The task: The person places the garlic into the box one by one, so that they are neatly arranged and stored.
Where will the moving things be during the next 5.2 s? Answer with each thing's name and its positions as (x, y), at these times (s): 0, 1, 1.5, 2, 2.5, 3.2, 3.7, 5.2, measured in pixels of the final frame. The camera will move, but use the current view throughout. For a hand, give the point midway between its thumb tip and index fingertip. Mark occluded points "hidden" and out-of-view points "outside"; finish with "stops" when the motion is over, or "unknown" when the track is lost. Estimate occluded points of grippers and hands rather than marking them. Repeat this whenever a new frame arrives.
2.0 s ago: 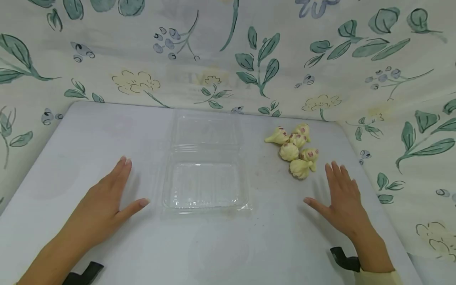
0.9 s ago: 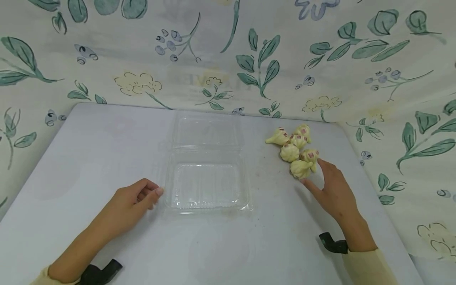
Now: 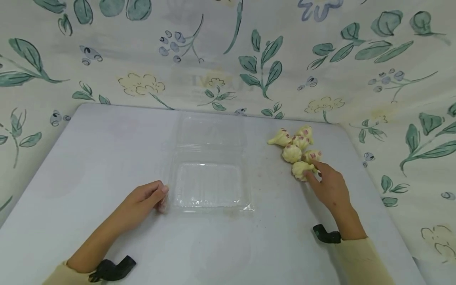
garlic bulb: (301, 170) (299, 170) (298, 170) (299, 168) (294, 166) (294, 166) (296, 162) (224, 175)
right hand: (304, 167) (300, 167) (299, 167) (299, 170) (294, 168) (293, 170) (295, 167) (222, 178)

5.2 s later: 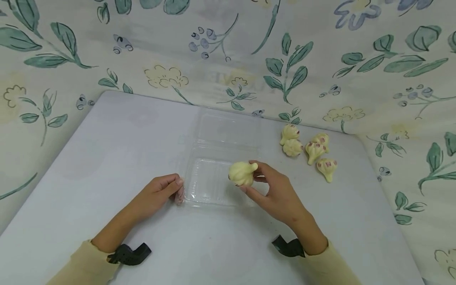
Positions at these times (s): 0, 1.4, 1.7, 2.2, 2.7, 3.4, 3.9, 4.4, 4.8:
garlic bulb: (242, 174) (202, 189) stops
right hand: (240, 177) (201, 190) (201, 191) (201, 189) (209, 179) (253, 157) (287, 154) (316, 155) (323, 161)

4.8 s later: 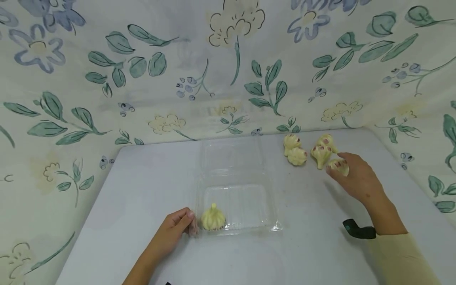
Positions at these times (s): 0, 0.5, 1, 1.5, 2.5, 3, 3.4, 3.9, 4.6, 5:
garlic bulb: (339, 167) (338, 168) (334, 174) (331, 174) stops
right hand: (330, 163) (331, 166) (330, 168) (332, 165) (329, 177) stops

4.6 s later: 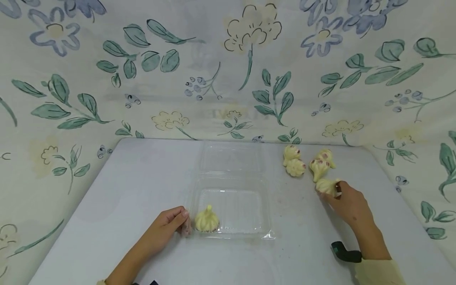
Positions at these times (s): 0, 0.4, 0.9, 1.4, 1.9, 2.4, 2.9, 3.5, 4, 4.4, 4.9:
garlic bulb: (326, 188) (326, 187) (324, 180) (306, 177) (278, 183) (252, 187) (231, 193) (221, 198) (218, 199) (215, 199) (211, 200)
right hand: (325, 192) (325, 190) (321, 183) (303, 184) (276, 188) (251, 190) (229, 196) (218, 199) (215, 199) (211, 200) (211, 197)

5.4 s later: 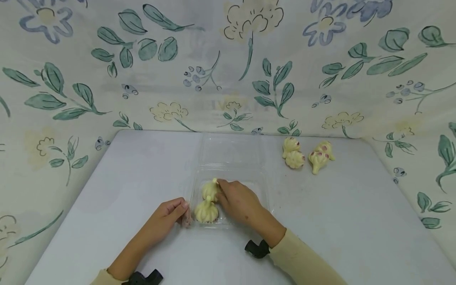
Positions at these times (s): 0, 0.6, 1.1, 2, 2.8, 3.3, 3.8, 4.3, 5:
right hand: (212, 188) (210, 190) (211, 191) (219, 188) (242, 177) (260, 169) (278, 160) (288, 158) (292, 157)

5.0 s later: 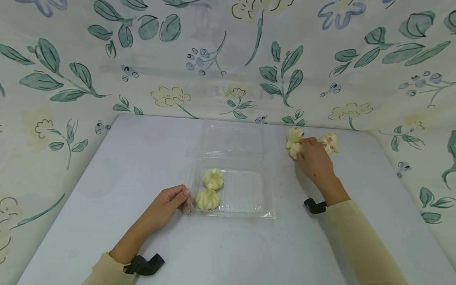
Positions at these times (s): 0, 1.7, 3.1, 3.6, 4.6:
garlic bulb: (296, 150) (298, 161) (299, 168) stops
right hand: (296, 147) (296, 161) (297, 170) stops

